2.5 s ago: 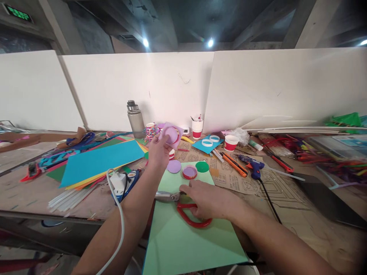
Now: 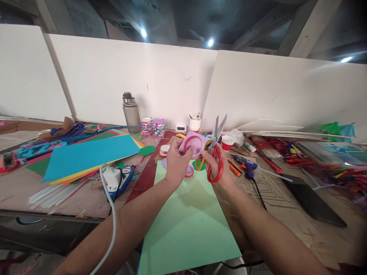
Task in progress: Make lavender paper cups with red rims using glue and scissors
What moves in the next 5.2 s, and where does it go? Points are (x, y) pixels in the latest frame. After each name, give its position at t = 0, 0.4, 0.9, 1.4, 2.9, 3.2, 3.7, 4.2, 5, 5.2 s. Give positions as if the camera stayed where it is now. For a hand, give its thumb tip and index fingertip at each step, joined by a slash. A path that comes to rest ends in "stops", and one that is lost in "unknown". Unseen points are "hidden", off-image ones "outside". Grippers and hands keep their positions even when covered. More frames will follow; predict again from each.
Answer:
red-and-yellow-handled scissors: (213, 148) (216, 149) (215, 150) (216, 150) (200, 157) stops
lavender paper with red cup ring: (193, 144) (195, 146) (195, 149) (195, 151) (181, 141) (181, 141) (181, 141) (183, 142) stops
left hand: (193, 147)/(187, 145) (199, 150)/(191, 142) (200, 150)/(194, 143) (202, 153)/(197, 146) (187, 139)/(181, 135) (187, 139)/(181, 136) (188, 138)/(182, 135) (190, 140)/(185, 136) stops
right hand: (201, 150)/(205, 149) (199, 151)/(209, 146) (200, 153)/(206, 148) (203, 151)/(208, 145) (190, 159)/(194, 163) (189, 159)/(196, 164) (190, 160)/(197, 165) stops

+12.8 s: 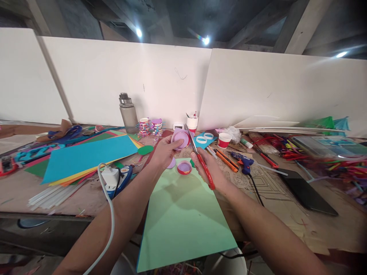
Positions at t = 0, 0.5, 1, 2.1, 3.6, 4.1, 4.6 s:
left hand: (187, 140)/(183, 139) (178, 133)/(178, 132) (184, 140)/(180, 140) (186, 139)/(181, 137) (184, 138)/(179, 136) (188, 140)/(182, 140) (189, 141)/(183, 139)

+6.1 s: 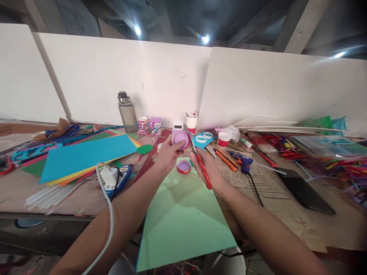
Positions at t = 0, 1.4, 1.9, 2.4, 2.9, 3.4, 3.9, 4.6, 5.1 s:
left hand: (189, 141)/(182, 140) (182, 138)/(180, 138) (186, 138)/(180, 136) (189, 141)/(183, 139) (186, 139)/(181, 136) (190, 141)/(182, 139) stops

